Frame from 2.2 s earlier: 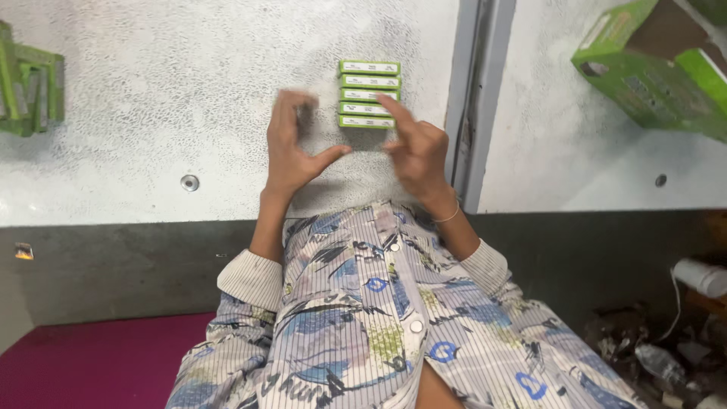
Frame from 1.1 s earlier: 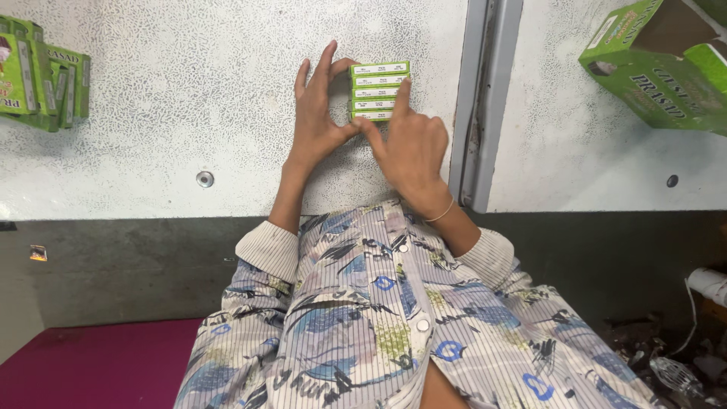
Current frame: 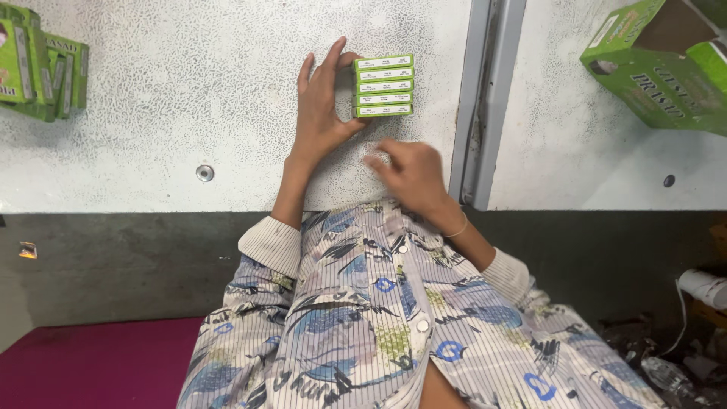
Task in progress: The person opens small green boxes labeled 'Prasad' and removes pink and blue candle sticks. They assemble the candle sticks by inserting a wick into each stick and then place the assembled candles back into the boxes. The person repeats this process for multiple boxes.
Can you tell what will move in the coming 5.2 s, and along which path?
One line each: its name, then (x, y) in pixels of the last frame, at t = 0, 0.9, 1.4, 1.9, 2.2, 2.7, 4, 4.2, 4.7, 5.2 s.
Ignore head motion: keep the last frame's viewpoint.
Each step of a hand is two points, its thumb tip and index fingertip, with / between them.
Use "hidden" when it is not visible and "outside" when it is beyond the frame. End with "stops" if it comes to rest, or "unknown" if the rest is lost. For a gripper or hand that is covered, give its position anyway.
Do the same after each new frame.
small green Prasad candle box: (384, 99) (387, 98) (387, 92) (370, 92) (360, 92) (342, 91) (285, 62) (282, 59) (261, 44) (274, 68)
small green Prasad candle box: (384, 110) (392, 112) (392, 107) (402, 75) (384, 61) (391, 52) (396, 74) (386, 67) (410, 89) (427, 96)
small green Prasad candle box: (384, 86) (388, 85) (386, 80) (370, 95) (360, 105) (343, 121) (339, 100) (338, 91) (327, 72) (307, 59)
small green Prasad candle box: (384, 74) (389, 73) (385, 67) hidden hidden hidden (356, 72) (356, 71) stops
small green Prasad candle box: (384, 61) (392, 61) (388, 57) hidden hidden hidden (372, 85) (372, 83) (385, 82) (401, 86)
large open green carton: (662, 66) (687, 86) outside hidden hidden hidden hidden hidden hidden hidden
left hand: (384, 121)/(342, 41) (388, 122)/(356, 50) (386, 114)/(350, 46) (399, 108)/(352, 46) (347, 98)/(344, 64) (351, 114)/(317, 57) (347, 139)/(333, 88) (350, 128)/(347, 69) (352, 108)/(339, 31) (307, 105)/(290, 17)
right hand: (364, 160)/(377, 156) (566, 91)/(584, 61) (656, 58)/(695, 45) (403, 147)/(443, 62) (373, 98)/(399, 46) (392, 84)/(417, 50) (343, 136)/(368, 71) (356, 107)/(364, 56) (388, 116)/(389, 43) (394, 128)/(405, 48)

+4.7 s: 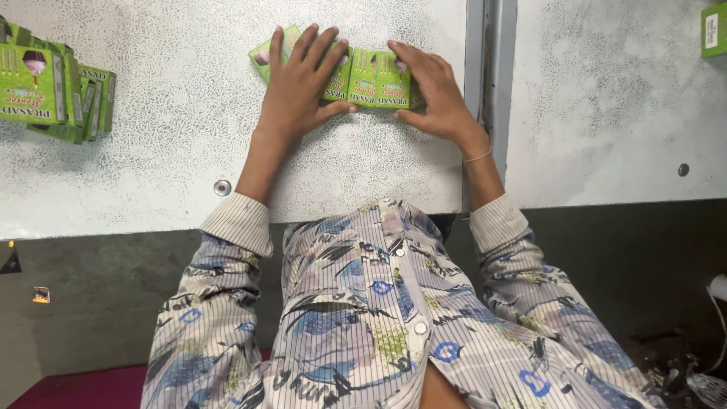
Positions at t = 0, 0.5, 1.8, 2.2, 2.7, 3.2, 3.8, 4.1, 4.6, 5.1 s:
small green Prasad candle box: (273, 57) (285, 79) (292, 59) (303, 67) (475, 48) (552, 50) (347, 118) (360, 118) (361, 134) (358, 140)
small green Prasad candle box: (416, 85) (432, 90) (426, 83) (436, 77) (593, 62) (639, 69) (659, 74) stops
small green Prasad candle box: (335, 77) (316, 67) (329, 59) (339, 67) (506, 50) (580, 60) stops
small green Prasad candle box: (363, 77) (367, 79) (363, 76) (373, 74) (537, 55) (607, 65) stops
small green Prasad candle box: (392, 81) (407, 84) (397, 81) (407, 76) (576, 54) (631, 66) stops
left hand: (361, 113)/(344, 42) (317, 115)/(298, 31) (305, 98)/(304, 13) (319, 104)/(318, 27) (474, 80)/(497, 9) (539, 71)/(575, 13) (344, 114)/(325, 90) (366, 142)/(340, 87) (369, 154)/(359, 109) (366, 152)/(362, 115)
right hand: (395, 120)/(392, 49) (401, 132)/(407, 54) (397, 123)/(413, 45) (408, 120)/(417, 49) (551, 104)/(576, 37) (615, 109)/(644, 81) (362, 152)/(363, 94) (365, 155)/(377, 100) (354, 162)/(359, 110) (370, 140)/(367, 122)

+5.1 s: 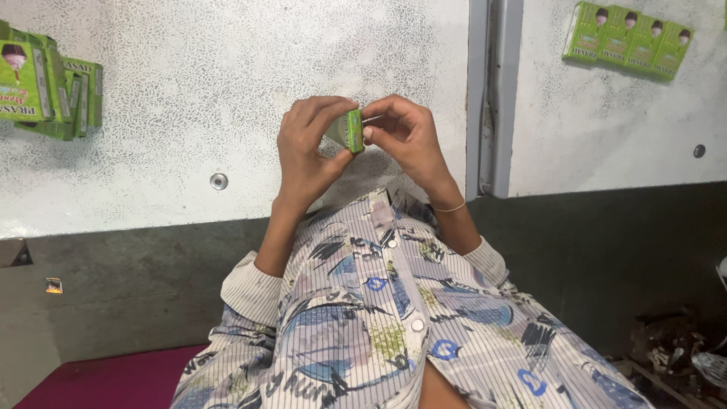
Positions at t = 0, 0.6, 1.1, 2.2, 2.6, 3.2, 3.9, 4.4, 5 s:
small green Prasad candle box: (350, 131) (355, 141) (358, 146) (358, 115) (368, 112) (369, 133) (367, 117) (383, 106) (325, 88)
left hand: (359, 144)/(353, 105) (356, 155)/(367, 117) (359, 160)/(367, 118) (320, 97)/(340, 97) (354, 111)/(362, 99) (362, 142)/(356, 122) (351, 127)/(356, 103) (329, 98)/(334, 82) (282, 106)/(277, 87)
right hand: (363, 130)/(359, 112) (370, 133)/(374, 116) (363, 145)/(360, 97) (353, 138)/(359, 88) (367, 115)/(372, 97) (394, 114)/(388, 114) (388, 103)/(377, 96) (388, 110)/(384, 81) (379, 57)/(373, 48)

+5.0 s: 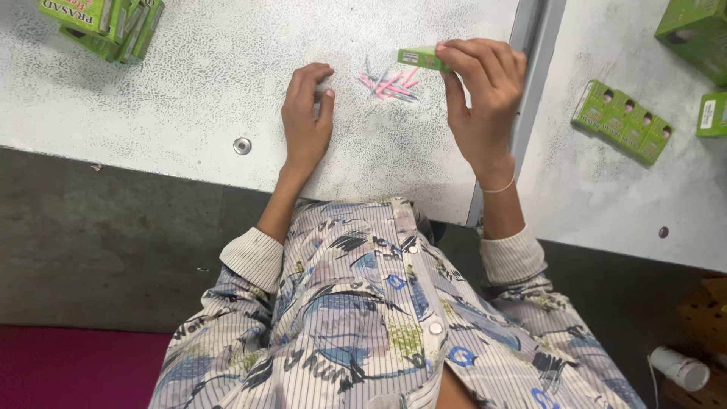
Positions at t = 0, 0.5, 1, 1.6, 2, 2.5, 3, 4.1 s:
small green Prasad candle box: (424, 59) (400, 88) (289, 41) (292, 50) (292, 50) (292, 50) (292, 50) (393, 85)
blue candle stick: hidden hidden hidden (425, 84) (431, 52) (416, 79) (433, 97) (427, 88)
left hand: (327, 91)/(329, 72) (382, 109)/(368, 65) (303, 56)/outside (418, 95)/(421, 68) (410, 48)/(408, 43) (396, 79)/(396, 71) (417, 95)/(419, 85) (389, 116)/(374, 48)
right hand: (440, 65)/(441, 54) (411, 113)/(423, 95) (407, 99)/(408, 82) (442, 95)/(439, 98) (448, 81)/(444, 84) (430, 90)/(435, 78) (450, 102)/(447, 96) (442, 89)/(454, 91)

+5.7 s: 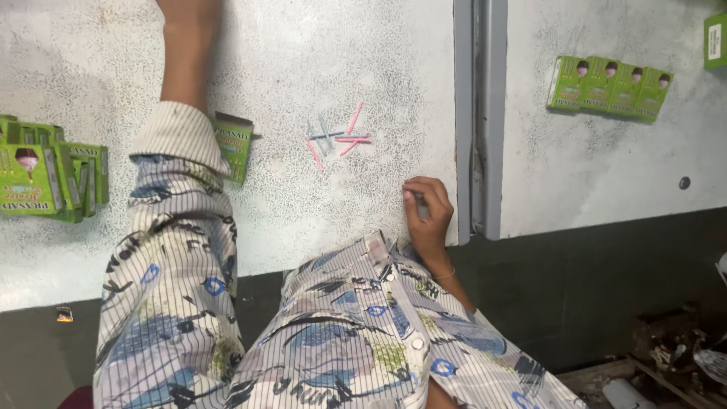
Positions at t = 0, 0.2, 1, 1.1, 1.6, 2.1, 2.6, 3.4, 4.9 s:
small green Prasad candle box: (234, 150) (234, 150) (234, 150) (234, 150) (234, 150) (229, 150) (347, 197) (350, 214) (255, 186)
pink candle stick: hidden hidden (376, 283) (379, 278) (380, 270) (374, 228) (376, 216) hidden hidden
right hand: (407, 194)/(405, 189) (419, 186)/(416, 182) (400, 246)/(418, 250) (402, 243)/(421, 247) (409, 240)/(413, 232) (404, 203)/(416, 200) (400, 191)/(405, 198) (393, 196)/(395, 179) (367, 151)/(369, 142)

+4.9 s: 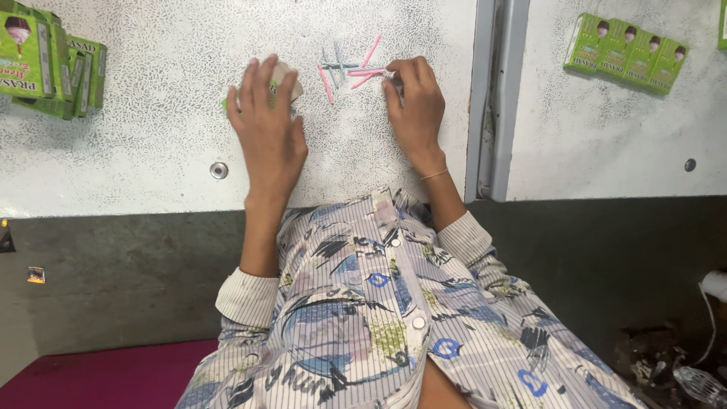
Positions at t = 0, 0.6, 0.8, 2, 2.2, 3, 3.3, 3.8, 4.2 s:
small green Prasad candle box: (267, 91) (259, 101) (259, 101) (259, 101) (259, 101) (259, 101) (259, 101) (268, 96) (347, 106)
pink candle stick: (367, 73) (382, 93) (403, 114) (399, 128) (401, 129) (398, 131) (395, 129) (431, 116) (405, 123)
left hand: (294, 119)/(293, 75) (375, 122)/(363, 77) (394, 130)/(386, 98) (380, 130)/(381, 122) (383, 135)/(388, 126) (382, 132)/(386, 124) (373, 129)/(375, 122) (279, 125)/(246, 55) (357, 135)/(333, 68)
right hand: (384, 83)/(387, 72) (408, 92)/(408, 90) (425, 114)/(431, 110) (415, 127)/(418, 124) (409, 130)/(414, 128) (443, 110)/(439, 108) (411, 133)/(420, 121) (447, 119)/(467, 111) (412, 118)/(428, 121)

